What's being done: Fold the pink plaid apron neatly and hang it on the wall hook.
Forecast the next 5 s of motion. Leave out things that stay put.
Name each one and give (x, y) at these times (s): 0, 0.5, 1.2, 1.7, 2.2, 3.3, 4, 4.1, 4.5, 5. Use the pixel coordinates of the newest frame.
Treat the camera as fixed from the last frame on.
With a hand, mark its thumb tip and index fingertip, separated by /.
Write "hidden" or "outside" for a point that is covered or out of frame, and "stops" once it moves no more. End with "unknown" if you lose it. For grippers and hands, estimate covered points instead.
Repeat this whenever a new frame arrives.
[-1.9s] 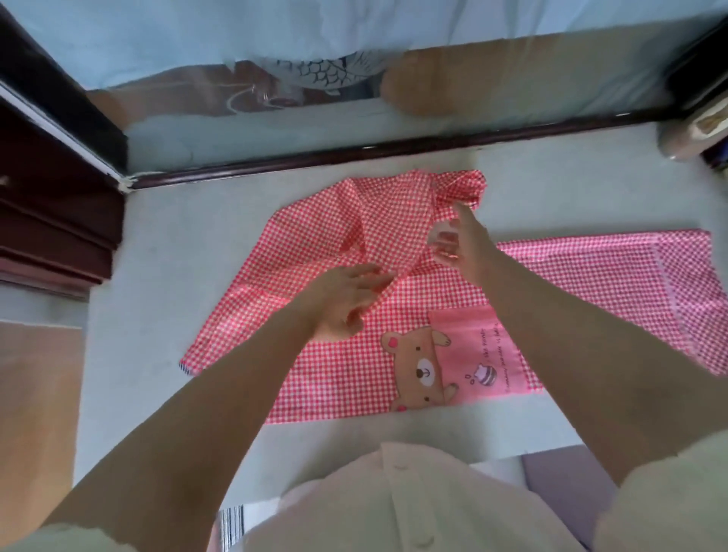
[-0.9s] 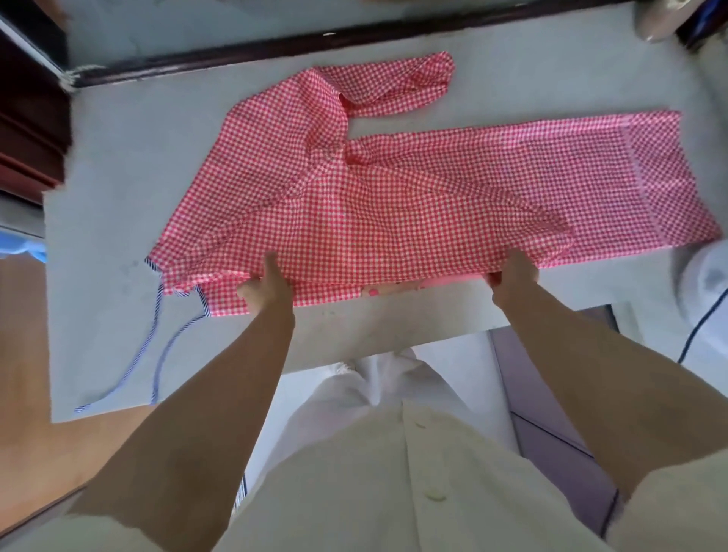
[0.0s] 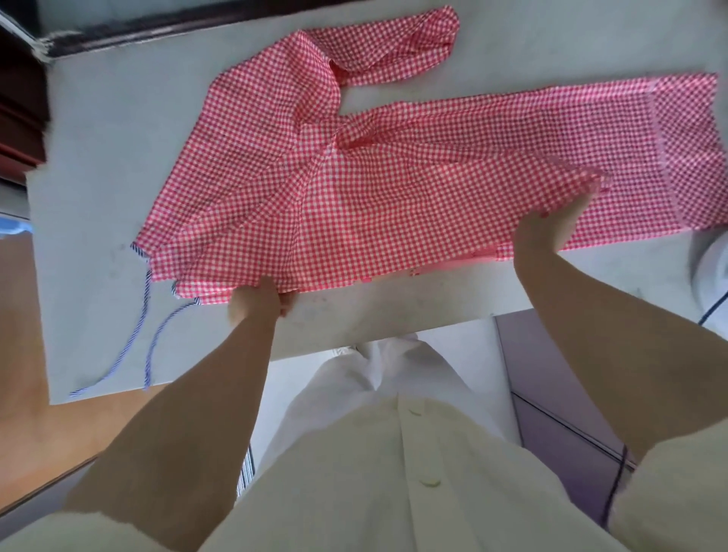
pink plaid apron: (409, 188) (414, 182) (434, 182) (404, 174) (352, 201) (360, 180) (363, 160) (370, 150) (431, 191) (424, 191)
left hand: (261, 280)/(274, 298) (344, 192)/(343, 187) (361, 131)/(340, 131) (313, 114)/(318, 136) (273, 196)/(260, 193) (244, 85)/(218, 71) (248, 37)/(230, 11) (245, 30)/(226, 0) (325, 260)/(340, 235) (337, 262)/(350, 240)
right hand: (538, 220)/(575, 192) (584, 197)/(632, 201) (523, 162)/(536, 168) (433, 143)/(433, 133) (321, 151)/(326, 118) (351, 68)/(359, 25) (371, 20)/(386, 12) outside (453, 186)/(450, 175) (433, 156)/(451, 130)

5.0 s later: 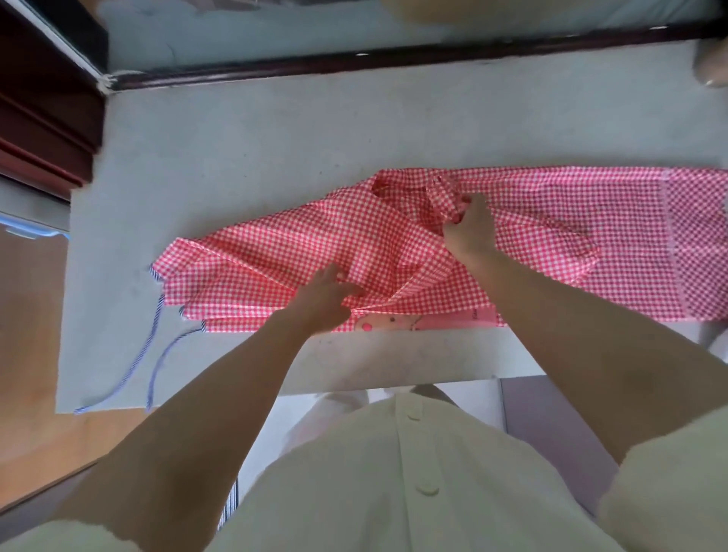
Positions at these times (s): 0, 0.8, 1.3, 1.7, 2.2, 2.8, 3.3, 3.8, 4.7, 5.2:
pink plaid apron: (438, 250) (446, 259) (448, 254) (463, 244) (427, 230) (419, 230) (437, 241) (456, 242) (458, 244) (458, 248)
left hand: (347, 307)/(363, 287) (372, 195)/(394, 181) (371, 192)/(366, 157) (295, 277)/(280, 255) (232, 303)/(223, 282) (190, 307)/(196, 301) (251, 310)/(246, 297) (291, 312)/(294, 295) (305, 305)/(305, 298) (343, 293)/(341, 270)
right hand: (450, 219)/(470, 197) (471, 229)/(478, 203) (490, 210)/(501, 193) (405, 260)/(401, 224) (267, 274)/(270, 246) (283, 294)/(249, 278) (301, 297)/(294, 286) (465, 290)/(464, 315) (541, 262)/(536, 267) (489, 256)/(500, 235)

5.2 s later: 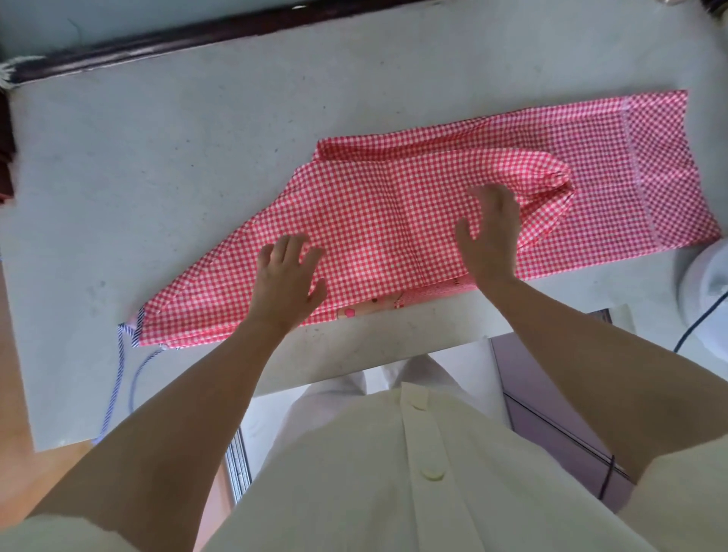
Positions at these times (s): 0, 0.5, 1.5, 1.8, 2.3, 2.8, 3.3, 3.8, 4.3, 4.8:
pink plaid apron: (432, 211) (451, 209) (451, 209) (451, 209) (451, 209) (451, 209) (451, 209) (405, 182) (405, 187) (483, 176)
left hand: (320, 278)/(315, 254) (358, 218)/(357, 186) (358, 205)/(343, 159) (362, 183)/(343, 151) (374, 213)/(355, 178) (375, 211)/(355, 175) (277, 284)/(248, 259) (199, 311)/(209, 322) (212, 273)/(206, 268) (443, 207)/(433, 186)
right hand: (466, 215)/(474, 191) (399, 202)/(408, 164) (375, 175)/(388, 140) (364, 161)/(372, 131) (408, 187)/(414, 154) (378, 208)/(378, 175) (390, 221)/(391, 187) (291, 273)/(286, 233) (291, 273)/(295, 229) (486, 149)/(433, 164)

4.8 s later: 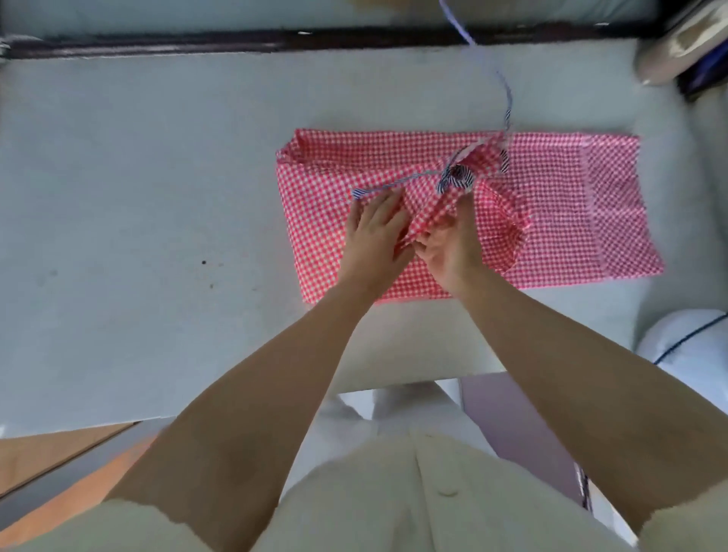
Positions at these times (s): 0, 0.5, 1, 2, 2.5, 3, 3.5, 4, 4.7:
pink plaid apron: (466, 216) (502, 216) (490, 203) (372, 175) (382, 176) (366, 218) (377, 181) (371, 171) (364, 168)
left hand: (415, 243)/(409, 221) (459, 201)/(444, 188) (388, 235)/(350, 236) (278, 292)/(242, 270) (286, 265)/(274, 259) (314, 260)/(300, 259) (321, 181)/(320, 194) (313, 175)/(303, 161) (367, 234)/(356, 196)
right hand: (462, 193)/(413, 199) (552, 182)/(550, 181) (490, 209)/(522, 194) (378, 233)/(378, 232) (419, 259)/(426, 252) (426, 241)/(423, 262) (433, 168)/(432, 164) (431, 160)/(446, 141) (375, 235)/(369, 202)

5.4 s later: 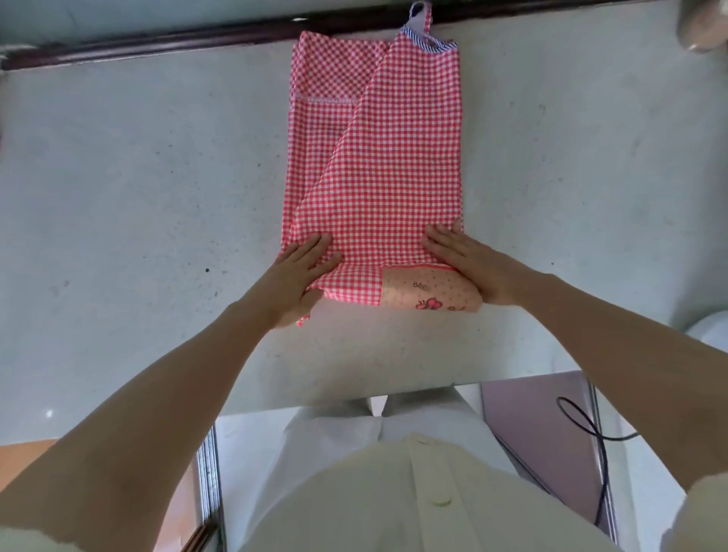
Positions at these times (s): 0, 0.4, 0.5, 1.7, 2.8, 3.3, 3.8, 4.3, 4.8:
pink plaid apron: (378, 176) (368, 204) (372, 205) (366, 198) (383, 207) (383, 203) (383, 203) (390, 171) (385, 170)
left hand: (330, 282)/(339, 252) (294, 215)/(299, 209) (303, 238)/(319, 235) (298, 226)/(287, 225) (376, 214)/(364, 186) (386, 203)/(371, 162) (379, 278)/(389, 217) (376, 181)/(375, 188) (327, 146)/(333, 157)
right hand: (453, 290)/(428, 233) (453, 238)/(456, 227) (459, 231)/(460, 235) (442, 203)/(442, 214) (453, 200)/(472, 193) (424, 182)/(433, 148) (428, 179)/(443, 141) (452, 223)/(451, 189) (463, 161)/(465, 186)

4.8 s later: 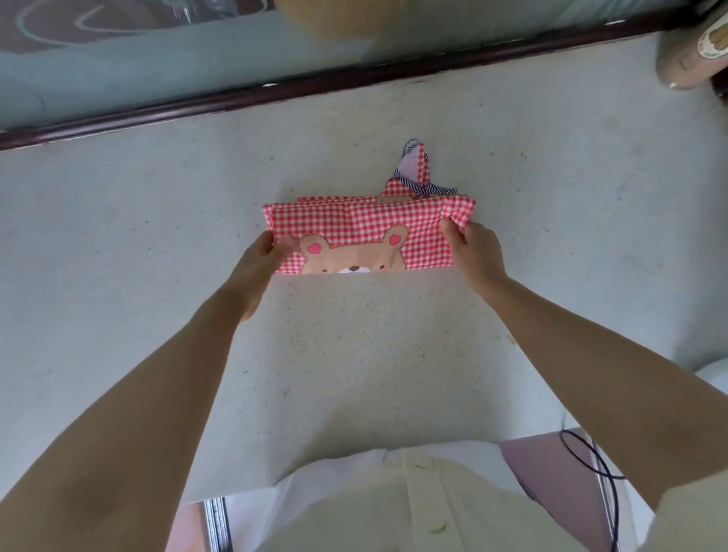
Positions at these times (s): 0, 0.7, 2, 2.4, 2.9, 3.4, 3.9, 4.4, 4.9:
pink plaid apron: (366, 233) (361, 240) (352, 290) (352, 294) (344, 256) (342, 248) (338, 256) (341, 254) (338, 238)
left hand: (301, 229)/(311, 229) (402, 238)/(392, 199) (327, 357)/(322, 346) (328, 353)/(341, 301) (346, 339)/(332, 286) (313, 251)/(318, 278) (348, 311)/(332, 248) (337, 304)/(332, 249) (320, 227)/(306, 244)
right hand: (445, 220)/(448, 242) (434, 211)/(447, 225) (389, 341)/(356, 296) (393, 348)/(363, 301) (377, 270)/(385, 287) (360, 235)/(377, 270) (355, 243)/(372, 261) (372, 293)/(360, 257) (348, 227)/(362, 227)

